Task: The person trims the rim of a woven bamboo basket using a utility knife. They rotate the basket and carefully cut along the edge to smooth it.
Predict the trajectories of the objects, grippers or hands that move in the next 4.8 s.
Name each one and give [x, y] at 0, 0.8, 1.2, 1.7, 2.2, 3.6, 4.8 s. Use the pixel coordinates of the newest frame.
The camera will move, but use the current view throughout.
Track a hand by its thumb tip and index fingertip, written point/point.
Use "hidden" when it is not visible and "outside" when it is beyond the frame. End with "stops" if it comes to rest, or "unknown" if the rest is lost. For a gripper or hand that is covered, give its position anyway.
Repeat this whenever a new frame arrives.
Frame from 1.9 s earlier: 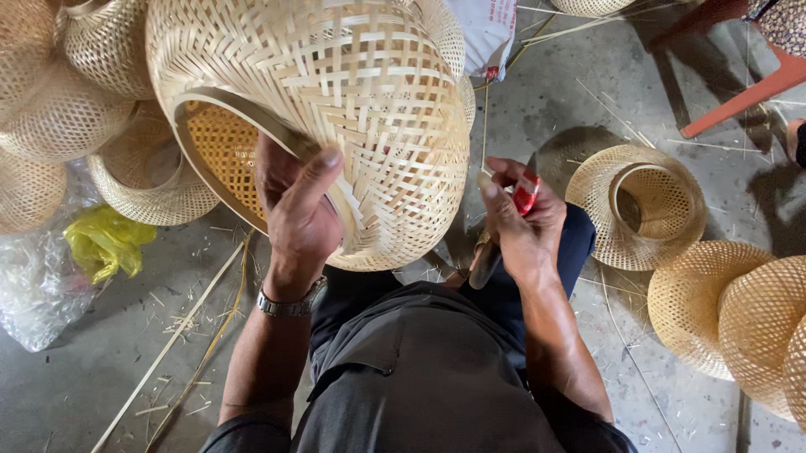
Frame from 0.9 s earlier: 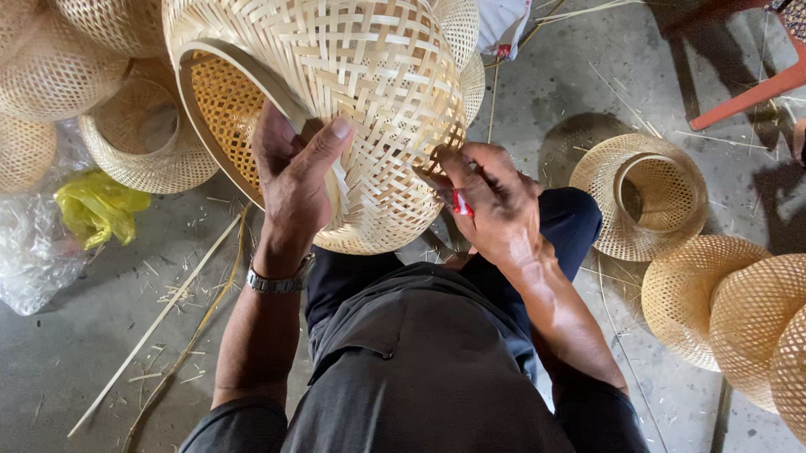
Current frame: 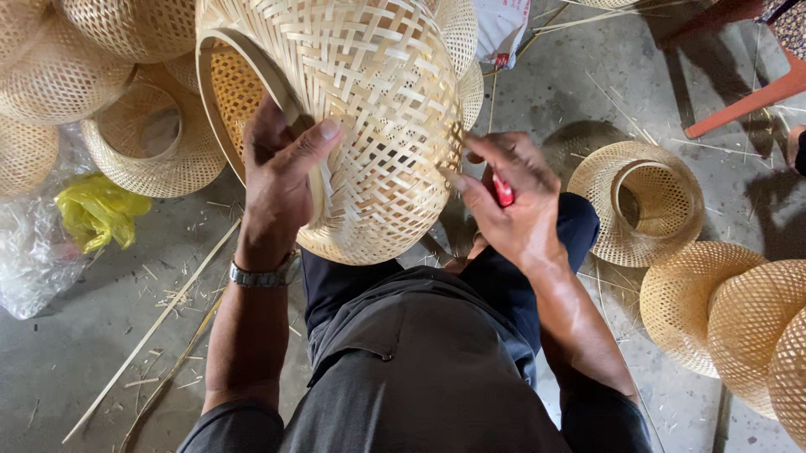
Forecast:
large woven bamboo basket: [332, 120] [353, 127] [356, 128] [353, 129] [351, 118] [333, 97] [288, 98]
knife with red-wrapped blade: [510, 199] [512, 199] [503, 195] [498, 197] [530, 183] [495, 185] [479, 238]
left hand: [333, 126]/[318, 82] [333, 119]/[335, 81] [338, 115]/[340, 80] [334, 120]/[340, 72] [334, 121]/[338, 83] [281, 65]/[293, 30] [298, 66]/[287, 28]
right hand: [454, 178]/[468, 140] [429, 202]/[422, 165] [436, 184]/[420, 171] [438, 183]/[414, 170] [452, 176]/[455, 132] [464, 185]/[496, 101] [496, 186]/[471, 178]

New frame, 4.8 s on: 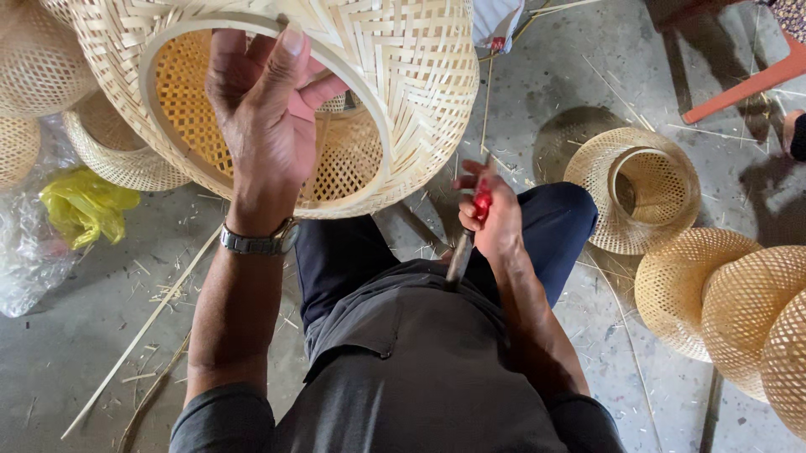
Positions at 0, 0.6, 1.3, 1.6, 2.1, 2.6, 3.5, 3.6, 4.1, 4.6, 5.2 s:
large woven bamboo basket: [277, 78] [235, 102] [310, 109] [310, 116] [317, 117] [318, 114] [316, 113] [315, 113] [315, 115] [315, 112] [335, 118]
knife with red-wrapped blade: [472, 226] [446, 192] [492, 163] [486, 172] [517, 168] [534, 162] [537, 152] [537, 151] [525, 151] [529, 152] [531, 124]
left hand: [288, 44]/[276, 3] [288, 66]/[275, 45] [296, 43]/[296, 32] [301, 89]/[261, 36] [404, 168]/[396, 140] [414, 167]/[403, 137] [417, 163]/[402, 138] [418, 166]/[403, 139] [414, 165]/[402, 128] [415, 160]/[401, 131] [433, 204]/[420, 171]
right hand: [490, 174]/[465, 166] [414, 185]/[439, 117] [462, 137]/[476, 79] [457, 149]/[469, 85] [502, 138]/[501, 106] [474, 177]/[458, 123] [447, 184]/[423, 155] [450, 185]/[426, 158] [442, 179]/[408, 131] [444, 177]/[416, 155] [486, 99]/[493, 64]

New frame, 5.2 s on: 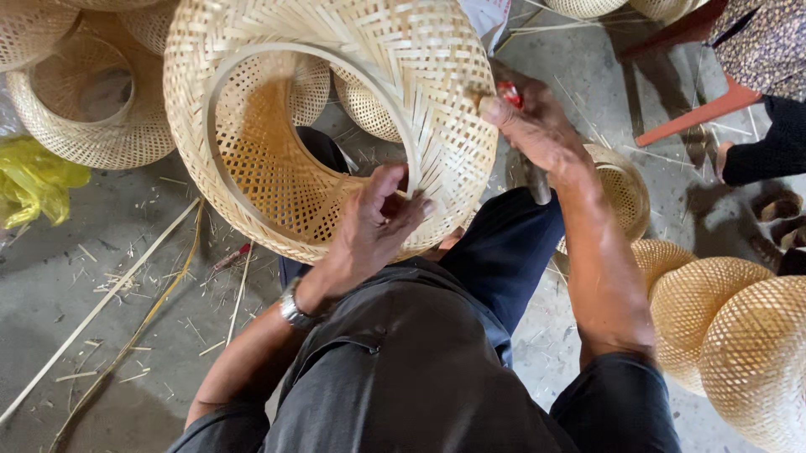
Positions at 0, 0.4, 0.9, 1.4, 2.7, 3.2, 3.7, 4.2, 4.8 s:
large woven bamboo basket: [330, 116] [338, 127] [341, 84] [325, 93] [356, 112] [361, 113] [364, 114] [371, 120] [372, 119]
knife with red-wrapped blade: [523, 136] [527, 167] [528, 175] [502, 187] [485, 223] [493, 242] [545, 221] [583, 172] [578, 146]
left hand: [428, 210]/[417, 176] [286, 70]/[331, 53] [334, 15]/[362, 1] [298, 33]/[328, 29] [405, 172]/[406, 156] [417, 171]/[419, 158] [425, 182]/[425, 158] [430, 188]/[430, 167] [426, 189]/[427, 167]
right hand: [485, 109]/[487, 74] [492, 151]/[494, 94] [504, 140]/[513, 93] [479, 165]/[493, 106] [457, 193]/[487, 139] [502, 204]/[490, 192] [529, 181]/[519, 168] [494, 191]/[488, 140] [470, 197]/[445, 150]

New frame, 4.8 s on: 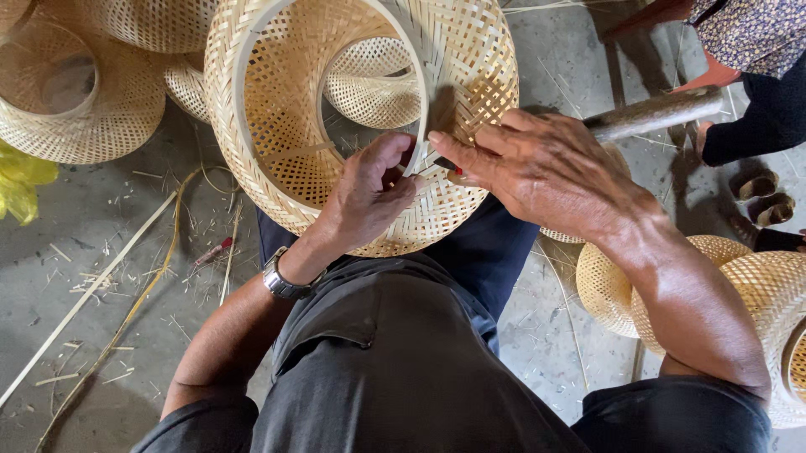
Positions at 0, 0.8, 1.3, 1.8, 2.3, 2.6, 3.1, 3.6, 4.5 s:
large woven bamboo basket: [361, 103] [358, 106] [376, 81] [420, 67] [415, 61] [415, 34] outside outside [281, 6]
knife with red-wrapped blade: [577, 132] [558, 144] [605, 63] [641, 23] [652, 20] [635, 110] [567, 177] [515, 190] [501, 172]
left hand: [419, 177]/[420, 154] [408, 175]/[415, 150] [429, 69]/[424, 45] [443, 13]/outside [446, 26]/outside [430, 71]/[447, 33] [424, 126]/[427, 70] [403, 125]/[397, 78] [390, 134]/[396, 88]
right hand: [465, 185]/[438, 136] [480, 165]/[429, 160] [493, 70]/[442, 44] [516, 9]/outside [528, 33]/outside [499, 77]/[466, 35] [463, 146]/[436, 106] [438, 168]/[433, 128] [433, 186]/[427, 143]

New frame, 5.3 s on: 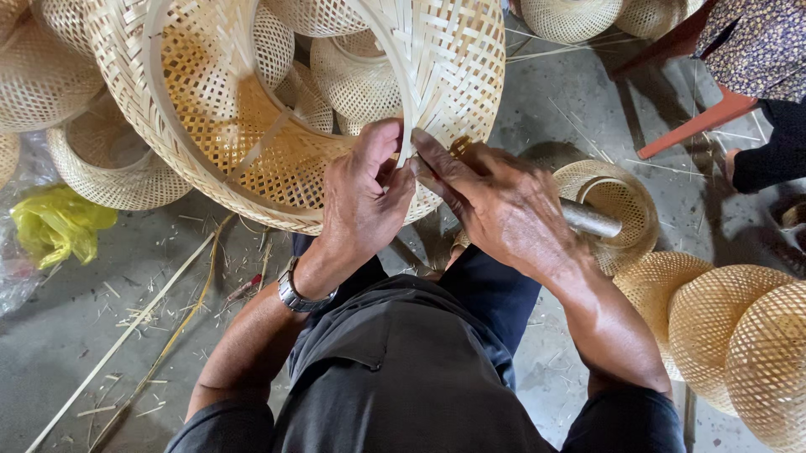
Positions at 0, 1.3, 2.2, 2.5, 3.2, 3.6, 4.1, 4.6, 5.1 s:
large woven bamboo basket: [295, 65] [356, 122] [359, 126] [361, 132] [362, 141] [359, 138] [365, 140] stops
knife with red-wrapped blade: [523, 201] [519, 185] [500, 217] [493, 233] [501, 265] [555, 249] [511, 211] [519, 216] [506, 204]
left hand: [413, 162]/[408, 124] [298, 120]/[337, 93] [415, 189]/[404, 148] [416, 196]/[417, 162] [417, 198]/[421, 169] [417, 196]/[421, 166] [423, 209]/[430, 168] [421, 209]/[414, 154] [424, 207]/[413, 153]
right hand: [438, 190]/[422, 140] [488, 174]/[494, 111] [449, 206]/[493, 130] [447, 224]/[494, 155] [507, 227]/[494, 216] [517, 224]/[525, 241] [459, 228]/[429, 179] [463, 236]/[436, 186] [458, 216]/[442, 205]

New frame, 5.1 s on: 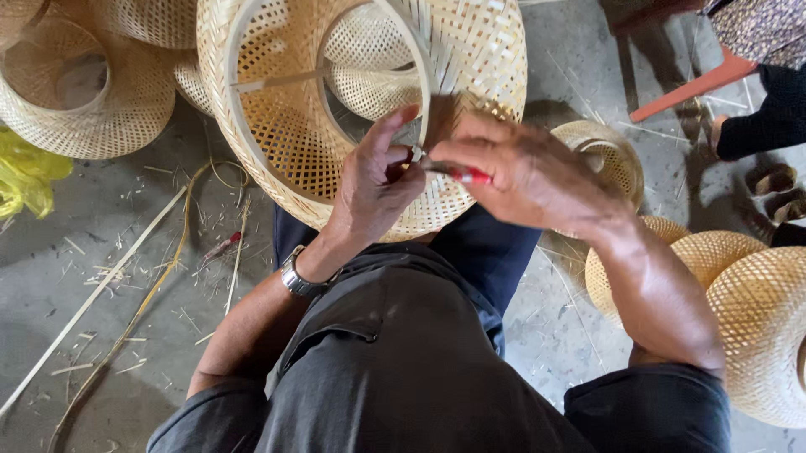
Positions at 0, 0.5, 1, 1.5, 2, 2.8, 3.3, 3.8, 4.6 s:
large woven bamboo basket: [361, 91] [353, 93] [348, 89] [348, 86] [346, 87] [338, 80] [330, 56] [299, 37] [273, 18]
knife with red-wrapped blade: [510, 170] [510, 165] [562, 173] [554, 173] [554, 174] [519, 156] [508, 182] [491, 162] [490, 126]
left hand: [419, 170]/[410, 106] [416, 167]/[411, 103] [424, 156]/[409, 94] [418, 155]/[409, 90] [416, 155]/[406, 86] [378, 132]/[400, 127] [368, 27]/[376, 4] [346, 9]/outside [360, 55]/[365, 25]
right hand: [457, 181]/[440, 168] [452, 168]/[432, 173] [478, 196]/[464, 133] [456, 192]/[433, 138] [465, 178]/[429, 147] [486, 142]/[505, 69] [467, 165]/[494, 99] [437, 136]/[490, 54] [434, 111]/[485, 31]

